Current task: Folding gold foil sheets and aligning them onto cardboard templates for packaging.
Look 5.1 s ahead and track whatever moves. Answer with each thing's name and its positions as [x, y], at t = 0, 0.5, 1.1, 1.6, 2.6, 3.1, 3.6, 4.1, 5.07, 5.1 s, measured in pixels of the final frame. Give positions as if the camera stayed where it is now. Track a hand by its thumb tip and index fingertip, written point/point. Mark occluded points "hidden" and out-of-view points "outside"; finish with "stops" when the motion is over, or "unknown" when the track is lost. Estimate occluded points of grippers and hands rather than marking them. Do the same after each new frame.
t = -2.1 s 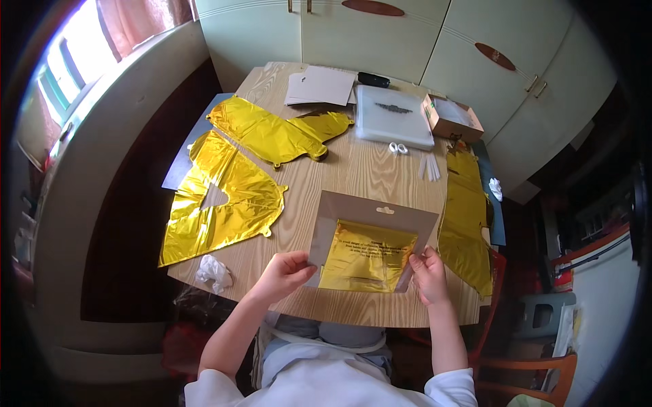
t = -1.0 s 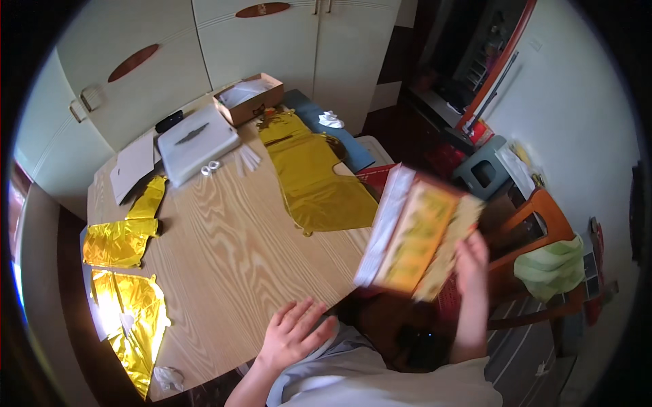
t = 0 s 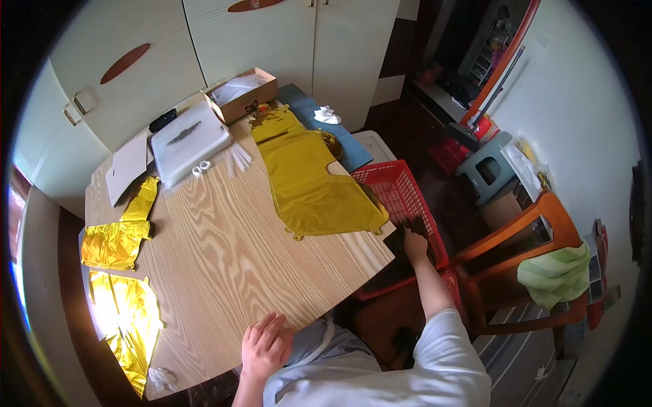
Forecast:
gold foil letter A balloon: [129, 326] [129, 326] [129, 326] [129, 326] [129, 326] [119, 322] [95, 348] [72, 380] hidden hidden
left hand: [285, 337]/[290, 331] [285, 336]/[287, 330] [287, 336]/[290, 331] [338, 364]/[334, 335] outside [121, 332]/[121, 333] [74, 367]/[79, 370] unknown
right hand: [406, 234]/[408, 234] [417, 237]/[417, 238] [410, 246]/[417, 245] [350, 366]/[357, 366] [162, 309]/[158, 302] [132, 313]/[113, 288] [159, 313]/[145, 293] [156, 321]/[141, 300] [152, 324]/[131, 287] [150, 325]/[129, 284]

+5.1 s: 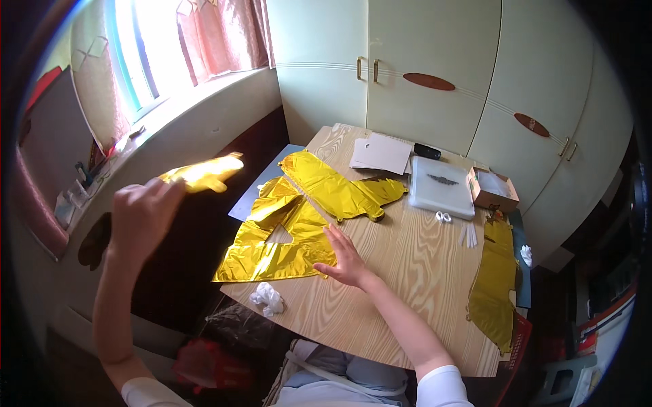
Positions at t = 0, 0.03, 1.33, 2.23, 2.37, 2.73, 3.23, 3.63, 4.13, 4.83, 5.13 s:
gold foil letter A balloon: [202, 174] [211, 181] [423, 263] [455, 274] [456, 277] [465, 277] stops
gold foil letter balloon: [493, 287] [493, 287] [493, 287] [493, 287] [493, 287] [494, 289] [492, 295] [495, 295] [497, 295] [604, 269] [593, 270]
left hand: [167, 191]/[167, 185] [187, 203]/[190, 193] [370, 191]/[368, 188] [409, 303]/[424, 276] [400, 307]/[418, 283] [418, 298]/[435, 277] [480, 293]/[472, 290] [471, 303]/[461, 297] [488, 301]/[497, 268] [485, 308]/[497, 272] [496, 282]/[494, 259]
right hand: [313, 265]/[324, 228] [314, 265]/[327, 225] [451, 306]/[444, 307] [476, 306]/[484, 291] [474, 307]/[483, 293] [482, 298]/[481, 299] [489, 297]/[488, 299] [521, 277]/[517, 281] [530, 269]/[525, 266] [624, 275]/[622, 266] [600, 283]/[595, 284]

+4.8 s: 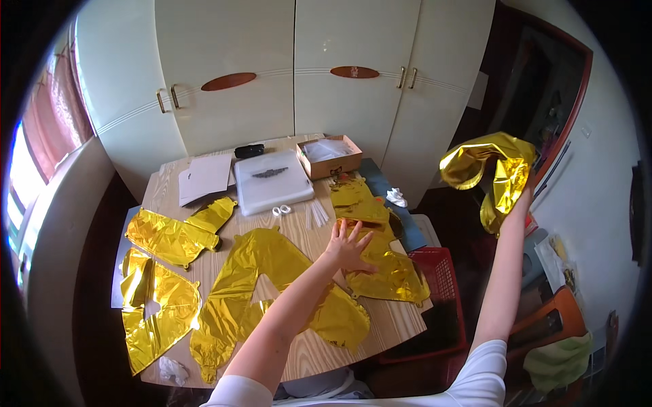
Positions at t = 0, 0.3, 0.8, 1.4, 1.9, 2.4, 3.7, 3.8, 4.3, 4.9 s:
gold foil letter balloon: [497, 171] [476, 186] [305, 311] [296, 300] [294, 297] [285, 301] stops
left hand: [376, 272]/[371, 232] [372, 243]/[360, 222] [264, 263]/[265, 254] [243, 249]/[241, 244] [258, 269]/[247, 243] [261, 310]/[252, 277] [175, 263]/[178, 253] [174, 266]/[177, 253] [181, 264]/[182, 260] [177, 252]/[178, 252]
right hand: [527, 166]/[520, 158] [495, 195]/[489, 198] [295, 359]/[293, 356] [293, 351]/[295, 349] [289, 354]/[286, 336] [323, 308]/[324, 283] [205, 263]/[200, 253] [200, 259]/[199, 255] [196, 254]/[199, 254] [199, 263]/[194, 256]

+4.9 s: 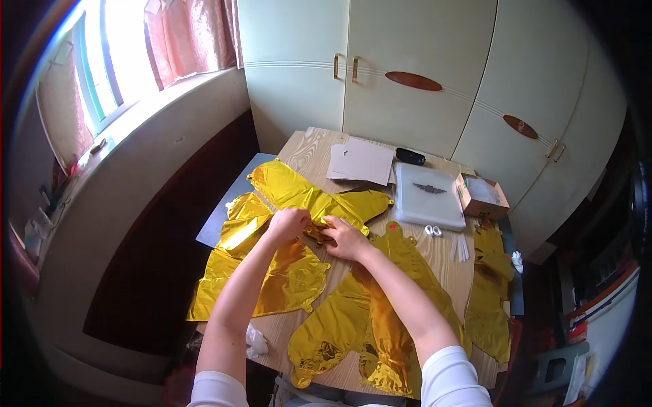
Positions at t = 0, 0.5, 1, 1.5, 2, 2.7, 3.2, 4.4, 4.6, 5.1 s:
gold foil letter Y balloon: [318, 206] [319, 206] [318, 205] [319, 202] [325, 205] [275, 146] [231, 118] [161, 357] [144, 357] [168, 360]
gold foil letter Y balloon: hidden hidden hidden hidden hidden [310, 206] [310, 206] [300, 215] [299, 215] [302, 198]
left hand: [308, 220]/[307, 220] [307, 224]/[307, 222] [313, 228]/[306, 225] [313, 222]/[306, 221] [305, 202]/[305, 202] [232, 94]/[234, 83] [196, 68]/[198, 53] [102, 359]/[97, 346] [111, 351]/[105, 346] [138, 352]/[131, 345]
right hand: [328, 242]/[325, 232] [327, 230]/[327, 227] [324, 230]/[327, 225] [317, 246]/[316, 231] [339, 230]/[350, 211] [337, 230]/[348, 212] [335, 240]/[342, 220] [301, 223]/[287, 219] [295, 216]/[284, 213] [288, 208]/[282, 194]

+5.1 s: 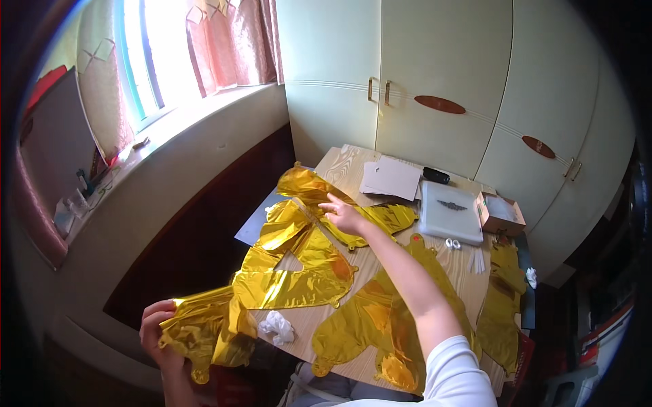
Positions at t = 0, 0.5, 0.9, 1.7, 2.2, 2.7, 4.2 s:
gold foil letter Y balloon: [209, 328] [336, 263] [424, 258] [425, 349] [424, 346] [427, 341] [424, 341]
gold foil letter Y balloon: [336, 209] [351, 218] stops
left hand: [178, 321]/[172, 315] [292, 247]/[306, 242] [387, 195]/[396, 197] [382, 344]/[394, 340] [393, 342]/[392, 333] [412, 343]/[425, 312] [413, 340]/[428, 312]
right hand: [324, 216]/[318, 204] [376, 266]/[363, 250] [458, 265]/[453, 261] [461, 349]/[457, 345] [457, 357]/[457, 350] [456, 359]/[457, 351] [435, 326]/[440, 310]

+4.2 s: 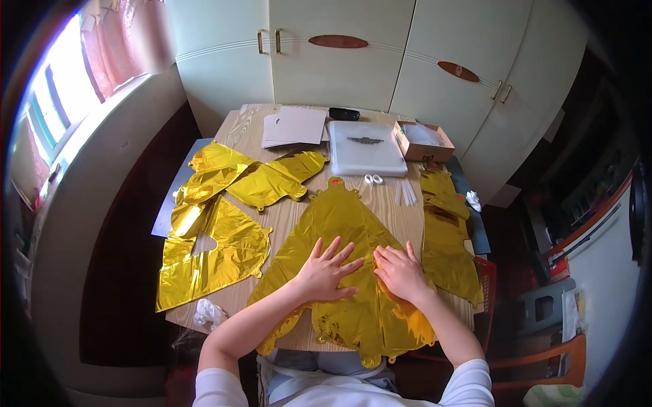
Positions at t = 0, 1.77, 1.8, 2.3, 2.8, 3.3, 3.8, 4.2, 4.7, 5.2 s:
gold foil letter Y balloon: [369, 290] [371, 292] [371, 292] [371, 291] [371, 293] [370, 293] [369, 295] [368, 299] [372, 300] [372, 303]
left hand: [356, 292]/[363, 259] [357, 292]/[363, 256] [357, 291]/[362, 256] [356, 292]/[360, 255] [356, 291]/[352, 261] [353, 281]/[344, 254] [363, 275]/[373, 255] [361, 277]/[370, 258] [361, 286]/[374, 254] unknown
right hand: [377, 271]/[377, 253] [375, 263]/[380, 263] [371, 263]/[377, 262] [379, 262]/[375, 247] [366, 274]/[363, 242] [365, 281]/[362, 231] [365, 284]/[364, 228] [368, 284]/[366, 252] [400, 336]/[404, 312] [420, 348]/[420, 352]

